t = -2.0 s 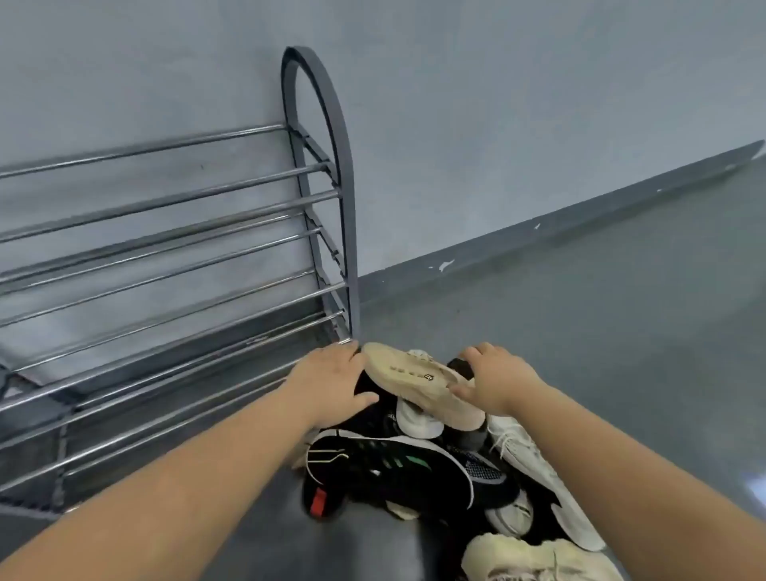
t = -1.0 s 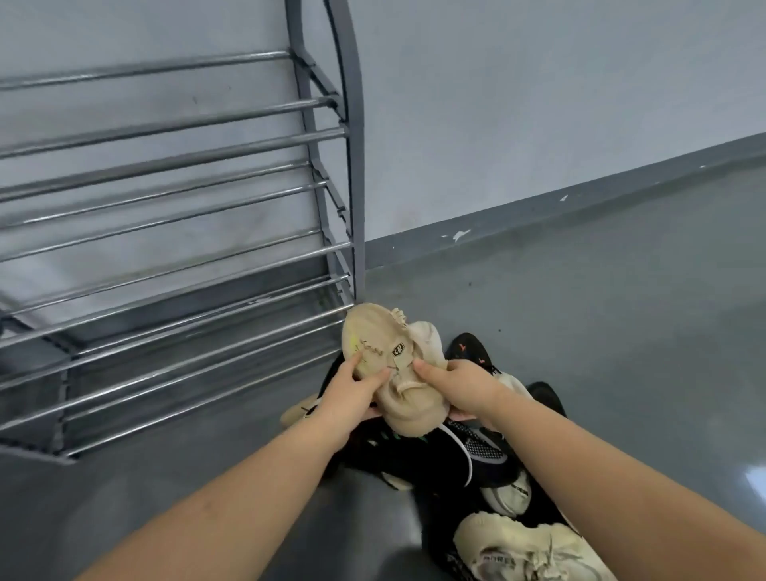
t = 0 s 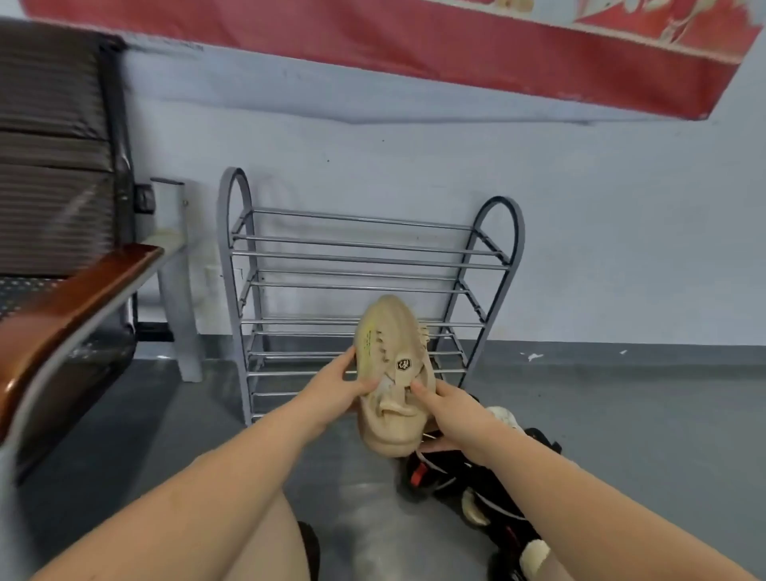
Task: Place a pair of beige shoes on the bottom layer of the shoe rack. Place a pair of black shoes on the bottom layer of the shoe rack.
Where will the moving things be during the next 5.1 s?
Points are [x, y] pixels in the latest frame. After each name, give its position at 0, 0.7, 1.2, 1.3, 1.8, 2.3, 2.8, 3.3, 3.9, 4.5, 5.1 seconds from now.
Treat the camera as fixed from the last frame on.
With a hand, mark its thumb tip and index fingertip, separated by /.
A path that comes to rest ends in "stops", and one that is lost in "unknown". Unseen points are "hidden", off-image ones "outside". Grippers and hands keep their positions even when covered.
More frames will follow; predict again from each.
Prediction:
beige shoe with round logo: [394, 376] [312, 411] [280, 474] [279, 485] [267, 474] stops
black shoe with green stripes: [479, 489] [479, 489] [479, 489] [479, 489] [479, 489] [479, 489] [479, 489] [481, 479] [476, 477] [391, 493] [315, 489]
left hand: [383, 380]/[372, 341] [294, 417]/[300, 395] [259, 466]/[266, 464] [260, 480]/[267, 476] [260, 476]/[271, 449] [368, 460]/[382, 430] [458, 479]/[457, 442] [466, 457]/[462, 428] [453, 460]/[441, 441] [371, 475]/[368, 488] [290, 469]/[296, 489]
right hand: [409, 378]/[402, 383] [324, 405]/[317, 417] [288, 449]/[284, 465] [286, 460]/[285, 477] [301, 490]/[317, 469] [426, 471]/[423, 430] [522, 498]/[529, 463] [517, 495]/[530, 474] [512, 470]/[524, 472] [424, 434]/[433, 438] [326, 486]/[349, 490]

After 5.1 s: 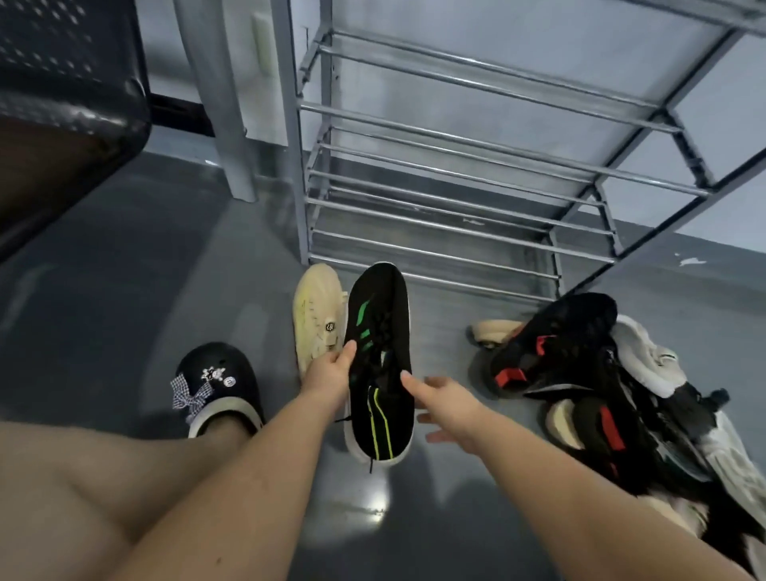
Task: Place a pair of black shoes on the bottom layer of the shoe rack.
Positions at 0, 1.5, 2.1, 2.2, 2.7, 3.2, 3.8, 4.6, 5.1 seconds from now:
black shoe with green stripes: [378, 362] [376, 333] stops
black shoe with red tabs: [553, 343] [553, 343] [553, 343] [553, 343] [553, 343] [561, 338] [563, 344] [434, 355] [427, 353]
left hand: [352, 337]/[357, 358] [430, 400]/[423, 353] [513, 423]/[516, 369] [521, 419]/[521, 367] [508, 399]/[500, 355] [523, 377]/[497, 350] [546, 365]/[525, 375] [431, 379]/[416, 397] [427, 378]/[401, 366]
right hand: [399, 373]/[423, 378] [463, 406]/[473, 365] [602, 459]/[619, 412] [600, 459]/[618, 413] [551, 424]/[569, 389] [534, 388]/[560, 376] [548, 362]/[560, 381] [440, 376]/[462, 386] [435, 372]/[447, 376]

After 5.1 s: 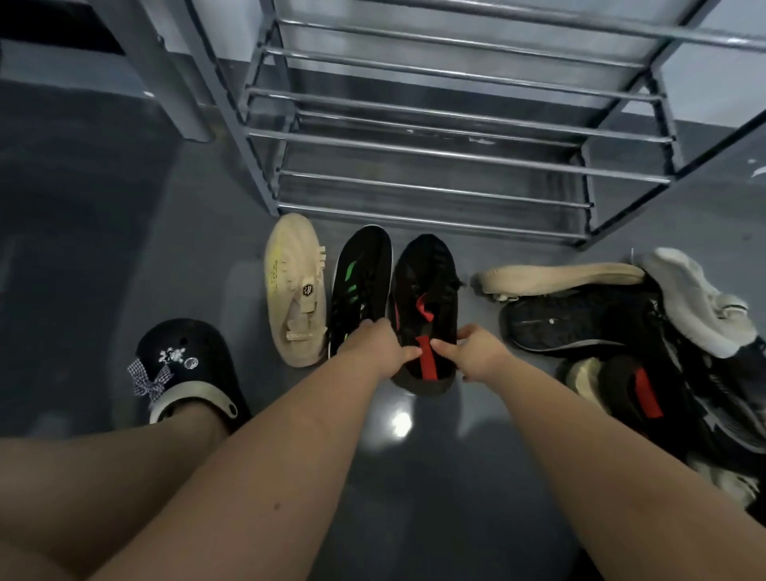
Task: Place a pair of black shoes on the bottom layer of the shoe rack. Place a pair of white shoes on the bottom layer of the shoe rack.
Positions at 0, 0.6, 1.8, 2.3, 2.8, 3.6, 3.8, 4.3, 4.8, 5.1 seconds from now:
white lace-up shoe: [699, 301] [699, 301] [694, 299] [675, 298] [637, 316] [468, 388] [479, 385] [495, 407] [493, 382] [493, 382]
left hand: [420, 347]/[392, 331] [479, 388]/[474, 322] [723, 334]/[697, 287] [704, 305]/[682, 305] [627, 330]/[634, 328] [450, 429]/[458, 411] [467, 440]/[470, 412] [481, 463]/[463, 416] [594, 506]/[612, 435] [615, 523]/[643, 450]
right hand: [430, 340]/[447, 340] [519, 378]/[540, 336] [740, 361]/[749, 318] [729, 334]/[742, 321] [681, 338]/[693, 325] [491, 424]/[481, 426] [507, 429]/[495, 413] [515, 471]/[529, 448] [648, 570]/[672, 521] outside/[711, 553]

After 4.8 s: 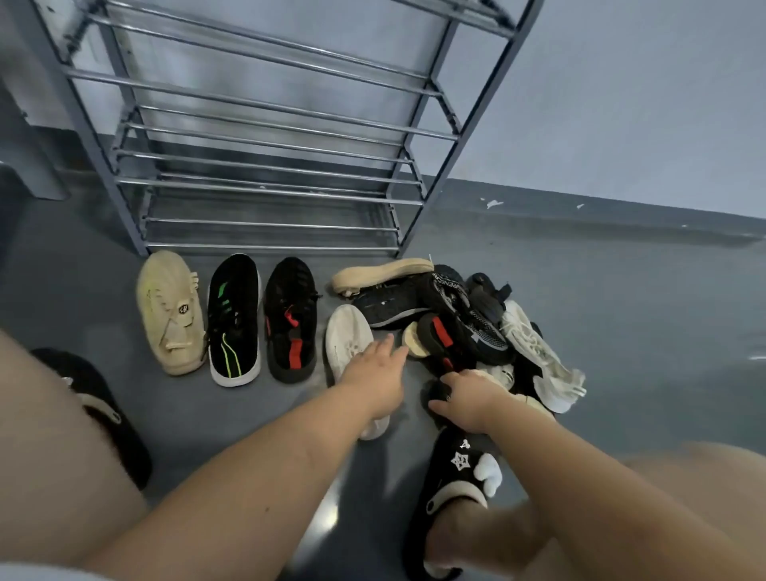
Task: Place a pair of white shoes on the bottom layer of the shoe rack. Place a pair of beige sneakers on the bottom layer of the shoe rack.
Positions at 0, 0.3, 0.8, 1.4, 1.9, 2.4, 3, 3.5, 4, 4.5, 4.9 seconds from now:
beige sneaker with lettered strap: [517, 398] [517, 398] [517, 398] [509, 417] [460, 393] [376, 371] [365, 399] [330, 378] [304, 445] [302, 462] [291, 477]
left hand: [398, 376]/[403, 336] [408, 380]/[417, 338] [432, 403]/[436, 366] [469, 396]/[453, 366] [436, 361]/[412, 348] [344, 342]/[328, 328] [349, 390]/[336, 417] [323, 378]/[315, 416] [299, 444]/[289, 465] [306, 433]/[294, 393] [380, 403]/[375, 363]
right hand: [429, 400]/[445, 379] [444, 404]/[462, 386] [500, 395]/[520, 375] [484, 383]/[493, 375] [439, 349]/[438, 353] [403, 355]/[416, 346] [390, 352]/[417, 347] [319, 384]/[319, 395] [297, 455]/[302, 461] [323, 446]/[344, 427] [421, 402]/[436, 380]

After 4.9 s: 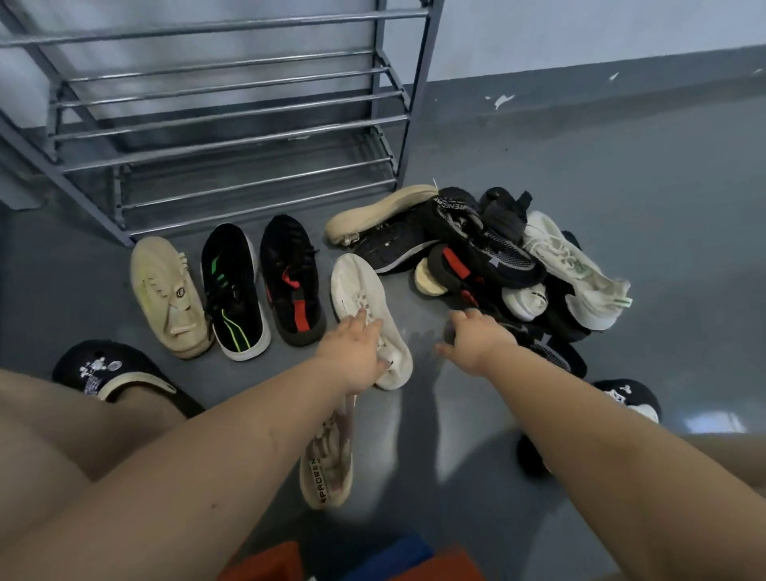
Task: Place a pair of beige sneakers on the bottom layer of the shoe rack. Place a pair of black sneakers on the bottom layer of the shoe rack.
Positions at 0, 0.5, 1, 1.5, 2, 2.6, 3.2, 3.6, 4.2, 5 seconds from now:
black sneaker with gray mesh: [483, 240] [483, 240] [483, 240] [473, 244] [469, 244] [450, 322] [343, 315] [366, 346] [438, 380] [430, 388]
left hand: [389, 353]/[379, 310] [429, 307]/[425, 265] [463, 254]/[451, 221] [469, 213]/[434, 225] [461, 241]/[448, 245] [452, 284]/[439, 315] [313, 280]/[328, 309] [349, 325]/[363, 343] [430, 386]/[424, 363] [419, 336]/[420, 295]
right hand: [436, 343]/[452, 317] [510, 269]/[526, 242] [501, 261]/[526, 243] [491, 261]/[515, 263] [486, 238]/[504, 247] [453, 253]/[465, 253] [336, 330]/[351, 338] [368, 359]/[374, 362] [444, 388]/[449, 401] [473, 333]/[492, 305]

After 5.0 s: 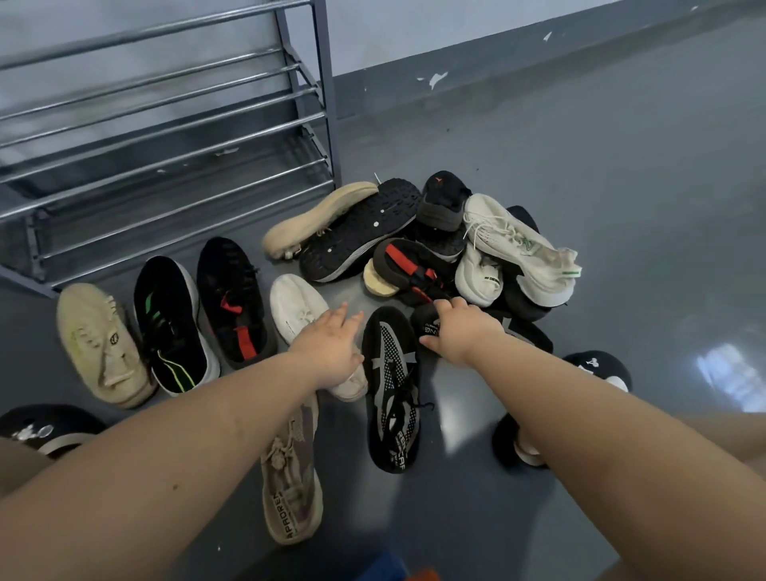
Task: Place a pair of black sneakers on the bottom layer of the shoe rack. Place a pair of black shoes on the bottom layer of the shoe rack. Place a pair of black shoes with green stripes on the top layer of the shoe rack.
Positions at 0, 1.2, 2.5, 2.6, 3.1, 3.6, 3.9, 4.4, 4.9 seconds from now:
black shoe with orange marks: [443, 201] [442, 198] [354, 262] [330, 286] [264, 365] [208, 465] [206, 472] [218, 522] [218, 522]
left hand: [363, 347]/[361, 302] [429, 205]/[415, 199] [311, 312]/[326, 296] [298, 331]/[309, 324] [254, 421]/[257, 411] [161, 556]/[180, 522] [178, 464]/[165, 413] [299, 364]/[286, 310] [352, 327]/[342, 279]
right hand: [419, 335]/[439, 300] [441, 204]/[465, 195] [308, 283]/[345, 294] [293, 313]/[328, 317] [246, 394]/[273, 393] [182, 532]/[220, 497] [207, 503]/[251, 460] [303, 378]/[320, 330] [403, 293]/[413, 246]

